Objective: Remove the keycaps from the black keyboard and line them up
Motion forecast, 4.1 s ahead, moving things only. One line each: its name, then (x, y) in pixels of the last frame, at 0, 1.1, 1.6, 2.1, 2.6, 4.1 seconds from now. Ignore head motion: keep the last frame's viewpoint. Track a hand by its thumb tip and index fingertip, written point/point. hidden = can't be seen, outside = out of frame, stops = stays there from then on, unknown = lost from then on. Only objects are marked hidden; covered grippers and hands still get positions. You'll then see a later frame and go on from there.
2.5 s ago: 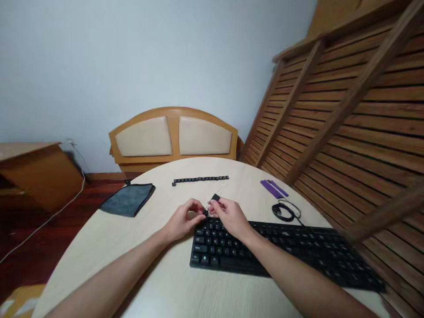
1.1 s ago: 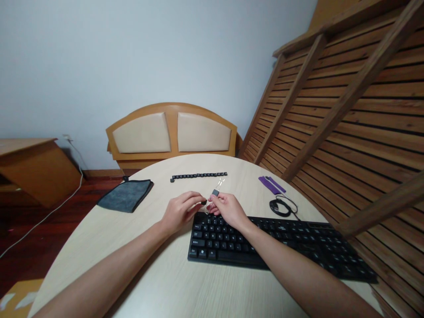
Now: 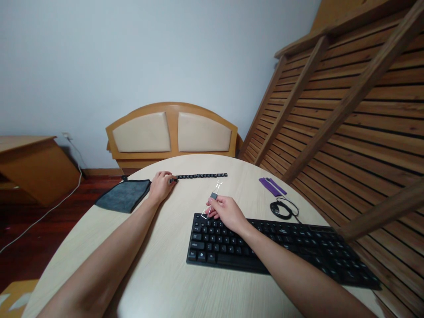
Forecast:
wire keycap puller: (213, 196) (213, 197) (211, 201) (210, 210) (216, 204) (226, 194)
black keycap: hidden hidden hidden hidden (208, 221) (213, 205)
left hand: (176, 181)/(177, 179) (175, 182)/(176, 178) (204, 208)/(204, 206) (204, 230)/(204, 220) (204, 230)/(207, 220) (214, 208)/(213, 203)
right hand: (209, 198)/(206, 206) (207, 199)/(205, 207) (207, 204)/(209, 211) (208, 216)/(206, 218) (211, 207)/(210, 214) (220, 194)/(220, 201)

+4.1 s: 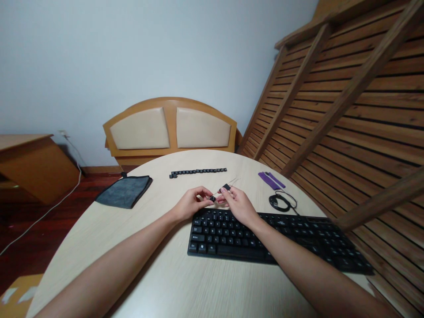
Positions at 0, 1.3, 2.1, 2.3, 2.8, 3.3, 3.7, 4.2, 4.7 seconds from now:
black keycap: (213, 199) (216, 203) (216, 202) (216, 202) (217, 203) (218, 203) (182, 175) (177, 175) (177, 176)
left hand: (214, 202)/(213, 197) (215, 206)/(217, 207) (214, 207)/(219, 200) (214, 205)/(220, 199) (213, 206)/(219, 201) (213, 203)/(218, 199) (185, 177)/(184, 174) (182, 175)/(181, 173) (180, 177)/(181, 173)

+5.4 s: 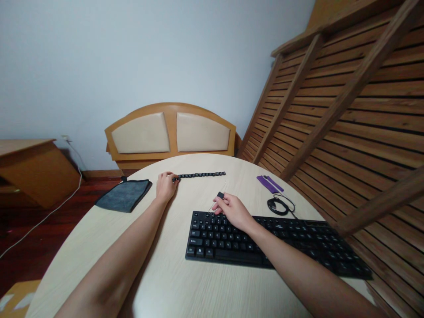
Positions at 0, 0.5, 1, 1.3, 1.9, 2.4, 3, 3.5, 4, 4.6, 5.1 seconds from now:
wire keycap puller: (221, 195) (221, 195) (220, 199) (217, 204) (216, 204) (223, 196) (226, 192) (228, 191) (227, 192) (224, 195) (224, 195)
black keycap: hidden hidden hidden hidden hidden (213, 212) (214, 206) (216, 206) (197, 177) (180, 180) (179, 180)
left hand: (178, 180)/(178, 177) (178, 181)/(179, 177) (209, 212)/(211, 211) (204, 223)/(209, 215) (207, 225)/(210, 217) (214, 218)/(211, 215) (215, 209)/(216, 203) (216, 209)/(221, 206) (198, 179)/(200, 175) (184, 180)/(185, 178) (182, 180)/(182, 177)
right hand: (215, 197)/(214, 202) (214, 197)/(214, 203) (215, 202)/(216, 210) (212, 207)/(214, 216) (213, 208)/(212, 217) (218, 198)/(214, 203) (220, 194)/(216, 201) (222, 192)/(218, 199) (220, 191)/(218, 200) (217, 196)/(215, 203) (217, 196)/(215, 204)

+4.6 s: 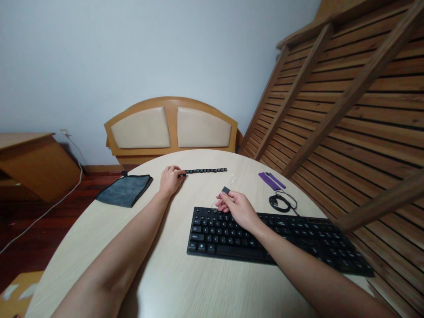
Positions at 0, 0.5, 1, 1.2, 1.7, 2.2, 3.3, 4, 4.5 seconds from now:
wire keycap puller: (226, 191) (225, 191) (224, 192) (225, 191) (225, 197) (224, 199) (221, 208) (228, 196) (231, 189)
left hand: (185, 176)/(186, 173) (183, 176)/(183, 173) (182, 176)/(183, 173) (186, 176)/(187, 172) (212, 216)/(214, 212) (210, 217)/(212, 213) (210, 218)/(212, 213) (211, 218)/(217, 211) (222, 208)/(220, 204)
right hand: (219, 192)/(216, 199) (219, 192)/(216, 200) (218, 193)/(215, 200) (219, 193)/(217, 201) (221, 201)/(220, 207) (220, 204)/(220, 210) (219, 213)/(224, 220) (221, 201)/(222, 208) (224, 191)/(222, 196)

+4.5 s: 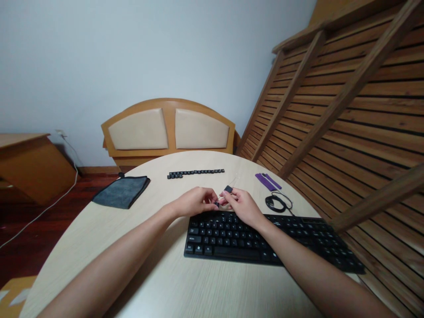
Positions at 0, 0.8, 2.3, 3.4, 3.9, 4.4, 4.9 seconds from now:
wire keycap puller: (228, 190) (231, 186) (228, 190) (227, 190) (227, 192) (226, 197) (221, 200)
black keyboard: (266, 238) (266, 238) (266, 238) (266, 238) (266, 238) (266, 239) (257, 237)
black keycap: (217, 204) (219, 199) (182, 175) stops
left hand: (218, 208)/(217, 205) (219, 203)/(224, 198) (186, 177)/(187, 175) (184, 177)/(185, 174) (197, 180)/(200, 177) (213, 216)/(215, 213) (204, 215)/(207, 213)
right hand: (221, 192)/(219, 197) (224, 187)/(221, 193) (220, 190)/(220, 198) (220, 191)/(220, 199) (221, 195)/(221, 202) (221, 201)/(223, 209) (217, 204)/(219, 213)

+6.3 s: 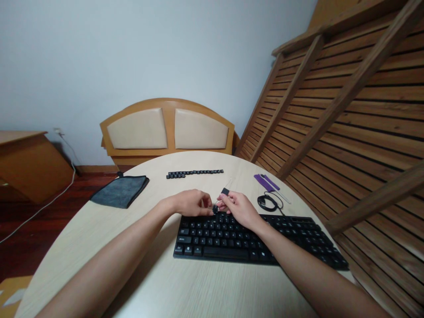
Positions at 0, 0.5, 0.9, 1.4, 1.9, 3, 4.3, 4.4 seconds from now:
black keycap: (215, 209) (215, 202) (218, 200) (219, 202) (220, 201) (186, 176) stops
left hand: (211, 214)/(210, 210) (217, 208)/(216, 201) (219, 203)/(222, 197) (219, 205)/(223, 202) (219, 204)/(225, 202) (189, 177)/(190, 174) stops
right hand: (218, 195)/(217, 201) (222, 190)/(218, 197) (223, 187)/(221, 196) (223, 189)/(220, 196) (225, 189)/(221, 195) (220, 190)/(219, 198) stops

